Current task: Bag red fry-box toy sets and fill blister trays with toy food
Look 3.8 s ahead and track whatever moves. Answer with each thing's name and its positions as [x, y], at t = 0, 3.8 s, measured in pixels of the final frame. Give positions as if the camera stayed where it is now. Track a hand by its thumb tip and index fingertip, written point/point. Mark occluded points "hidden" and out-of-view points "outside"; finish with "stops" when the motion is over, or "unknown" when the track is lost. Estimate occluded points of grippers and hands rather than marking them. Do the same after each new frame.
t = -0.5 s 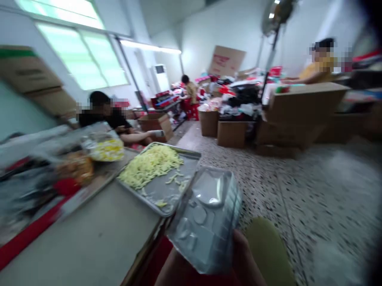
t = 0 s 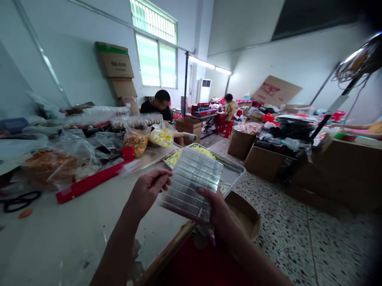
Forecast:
large stack of clear blister trays: [191, 184] [177, 144]
left hand: [172, 176]/[174, 178] [151, 273]/[146, 253]
right hand: [201, 190]/[203, 176] [180, 268]/outside

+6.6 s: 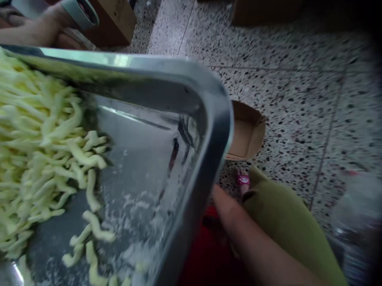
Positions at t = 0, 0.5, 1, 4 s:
white cloth: hidden hidden [203, 251] outside

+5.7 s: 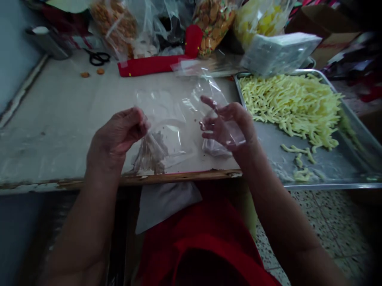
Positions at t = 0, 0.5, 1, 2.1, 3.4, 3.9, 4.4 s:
small stack of clear blister trays: [220, 137] [220, 137] [220, 137] [225, 128] [288, 88] [284, 84] [207, 60]
clear blister tray: [160, 131] [156, 136] [152, 140] [152, 141] [150, 146] stops
clear blister tray: [212, 110] [185, 95] [199, 129] [184, 143] stops
right hand: [211, 113]/[196, 101] [173, 110]/[191, 82] [186, 124]/[195, 122] [227, 135]/[224, 127] [310, 82]/[295, 82] [288, 92]/[312, 41] [203, 61]/[200, 51]

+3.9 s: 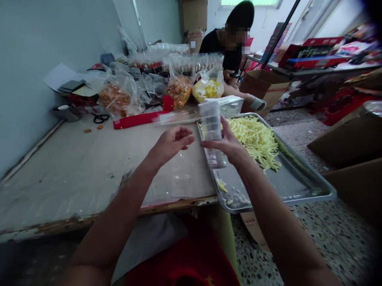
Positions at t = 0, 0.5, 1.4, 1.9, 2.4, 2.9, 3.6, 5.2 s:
small stack of clear blister trays: [213, 133] [170, 120] [175, 132] [175, 132] [175, 132] [175, 132] [116, 159] [113, 141]
clear blister tray: hidden [149, 135] [216, 135] [206, 149] [200, 171] [195, 172] hidden hidden
left hand: [194, 139]/[191, 135] [127, 121]/[124, 126] [184, 197]/[183, 194] [183, 196]/[187, 192] [178, 198]/[183, 198] [177, 205]/[179, 201] [87, 173]/[93, 168] unknown
right hand: [201, 143]/[213, 115] [162, 125]/[163, 117] [215, 147]/[222, 147] [212, 163]/[210, 160] [206, 190]/[202, 193] [193, 162]/[191, 157] [106, 173]/[104, 140] [94, 142]/[106, 139]

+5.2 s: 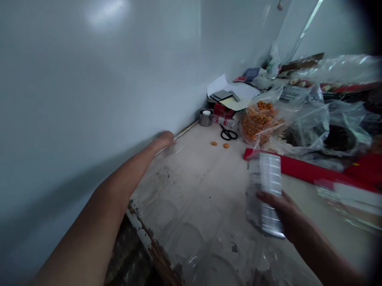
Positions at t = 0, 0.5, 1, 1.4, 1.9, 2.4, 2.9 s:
small stack of clear blister trays: [266, 193] [217, 159] [256, 163] [247, 176] [289, 184] [347, 229] [347, 229]
clear blister tray: hidden hidden [199, 150] [198, 160] [189, 156] hidden hidden
clear blister tray: hidden hidden hidden hidden [242, 180] [233, 190] [204, 180]
right hand: [257, 192]/[257, 183] [205, 162]/[223, 143] [245, 161]/[244, 161] [236, 176]/[240, 161] [275, 181]/[275, 172] [246, 204]/[241, 193] [208, 192]/[205, 192]

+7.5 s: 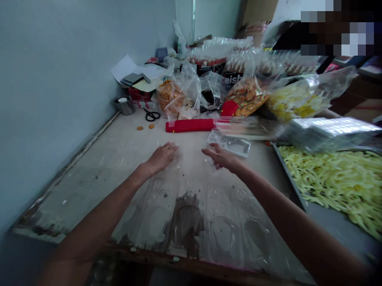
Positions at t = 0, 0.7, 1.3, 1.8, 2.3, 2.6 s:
small stack of clear blister trays: [230, 145] [230, 145] [230, 145] [244, 143] [299, 151] [303, 146]
clear blister tray: hidden hidden hidden hidden [235, 155] [219, 157]
left hand: [172, 158]/[179, 149] [170, 161]/[174, 153] [199, 150]/[196, 147] [244, 127]/[236, 130] [232, 136]/[222, 141] [223, 148]/[219, 138]
right hand: [201, 149]/[207, 146] [200, 154]/[211, 147] [235, 148]/[238, 132] [244, 159]/[248, 131] [309, 159]/[296, 151] [311, 157]/[300, 140]

